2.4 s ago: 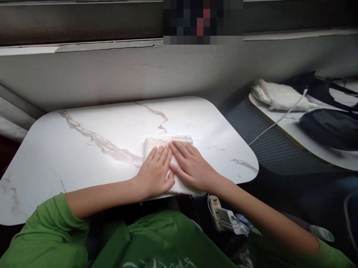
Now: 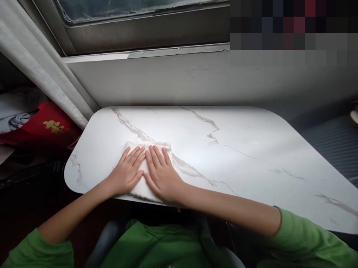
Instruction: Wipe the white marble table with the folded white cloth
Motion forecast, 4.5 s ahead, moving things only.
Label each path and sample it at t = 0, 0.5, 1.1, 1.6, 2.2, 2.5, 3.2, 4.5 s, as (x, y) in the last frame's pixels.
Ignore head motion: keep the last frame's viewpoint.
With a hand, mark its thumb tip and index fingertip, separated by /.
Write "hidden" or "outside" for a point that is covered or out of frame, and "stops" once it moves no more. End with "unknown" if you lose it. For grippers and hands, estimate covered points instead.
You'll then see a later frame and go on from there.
folded white cloth: (145, 171) (132, 121) (130, 152) (124, 151) (117, 125) (102, 162) (109, 120) (150, 115)
left hand: (142, 169)/(149, 153) (129, 119)/(133, 113) (125, 150)/(130, 137) (120, 150)/(124, 137) (113, 126)/(114, 117) (97, 162)/(101, 147) (104, 118)/(108, 110) (147, 114)/(149, 105)
right hand: (144, 173)/(145, 152) (130, 122)/(133, 110) (128, 153)/(129, 136) (122, 154)/(123, 136) (114, 127)/(116, 115) (100, 164)/(101, 146) (104, 120)/(108, 110) (149, 116)/(150, 106)

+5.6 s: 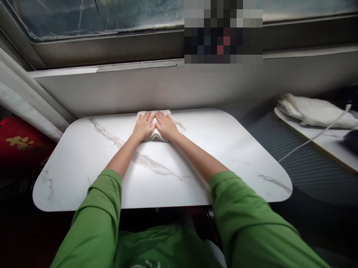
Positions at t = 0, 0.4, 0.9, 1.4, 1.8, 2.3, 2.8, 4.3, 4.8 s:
folded white cloth: (155, 125) (162, 147) (175, 150) (175, 125) (206, 177) (195, 121) (251, 176) (228, 155) (190, 124)
left hand: (153, 127)/(154, 117) (161, 145)/(160, 133) (175, 145)/(177, 136) (174, 122)/(172, 113) (211, 183)/(205, 159) (196, 121)/(196, 112) (262, 192)/(254, 165) (231, 153)/(229, 139) (188, 123)/(189, 114)
right hand: (157, 125)/(156, 116) (165, 146)/(161, 132) (179, 146)/(174, 132) (178, 123)/(174, 114) (212, 175)/(207, 153) (198, 118)/(197, 109) (257, 176)/(246, 153) (233, 153)/(229, 137) (193, 124)/(192, 114)

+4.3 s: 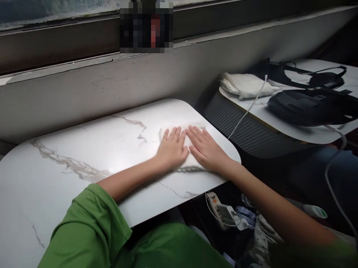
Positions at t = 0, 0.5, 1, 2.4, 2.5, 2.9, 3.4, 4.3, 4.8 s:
folded white cloth: (186, 147) (149, 123) (147, 185) (88, 148) (84, 139) (87, 167) (62, 189) (4, 256) (38, 160)
left hand: (186, 146)/(184, 131) (146, 123)/(146, 113) (149, 187)/(147, 165) (85, 146)/(85, 135) (80, 137)/(80, 128) (79, 166)/(82, 151) (58, 187)/(60, 169) outside/(4, 228) (31, 161)/(36, 148)
right hand: (189, 145)/(183, 129) (150, 123)/(149, 112) (151, 184)/(143, 161) (88, 151)/(86, 137) (84, 141)/(83, 128) (84, 170)/(85, 152) (58, 194)/(55, 173) outside (29, 166)/(32, 150)

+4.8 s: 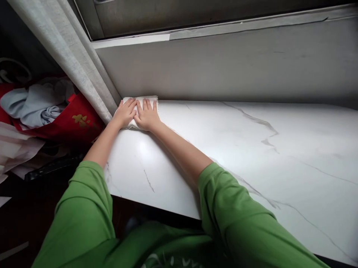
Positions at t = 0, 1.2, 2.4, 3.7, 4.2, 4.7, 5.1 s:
folded white cloth: (138, 113) (168, 113) (207, 112) (273, 148) (312, 181) (289, 122) outside
left hand: (134, 111)/(138, 102) (165, 111)/(167, 100) (207, 113)/(206, 100) (280, 149)/(275, 126) (323, 183)/(319, 155) (292, 121)/(294, 105) outside
right hand: (135, 115)/(138, 102) (170, 111)/(169, 100) (212, 113)/(209, 100) (285, 153)/(282, 127) (319, 181)/(324, 150) (298, 126)/(293, 108) outside

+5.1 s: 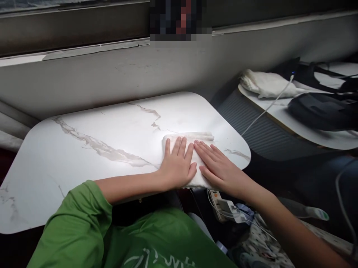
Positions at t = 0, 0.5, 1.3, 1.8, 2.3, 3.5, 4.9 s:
folded white cloth: (191, 159) (173, 112) (224, 152) (185, 103) (199, 145) (155, 161) (108, 166)
left hand: (196, 162)/(191, 143) (172, 112)/(172, 102) (229, 154)/(225, 136) (187, 101)/(185, 93) (201, 148)/(200, 132) (155, 163)/(155, 147) (105, 161)/(103, 146)
right hand: (199, 164)/(194, 142) (173, 111)/(170, 100) (230, 151)/(224, 132) (189, 99)/(184, 91) (202, 145)/(199, 127) (158, 161)/(155, 141) (109, 169)/(104, 150)

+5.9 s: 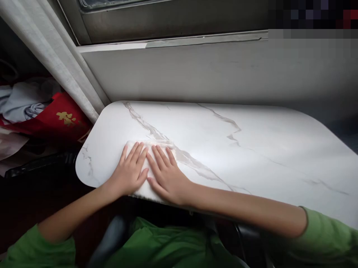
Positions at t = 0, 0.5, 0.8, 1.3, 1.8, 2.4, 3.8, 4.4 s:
folded white cloth: (147, 170) (143, 118) (121, 157) (113, 132) (115, 128) (132, 143) (193, 111) (233, 190)
left hand: (147, 167)/(148, 148) (139, 117)/(140, 107) (119, 152)/(122, 137) (112, 129)/(114, 119) (114, 125)/(117, 115) (131, 139)/(135, 127) (193, 108)/(193, 99) (236, 200)/(234, 172)
right hand: (148, 177)/(146, 153) (139, 120)/(141, 108) (119, 160)/(121, 140) (110, 135)/(112, 121) (114, 131)/(116, 117) (132, 143)/(133, 128) (196, 108)/(192, 98) (237, 196)/(247, 169)

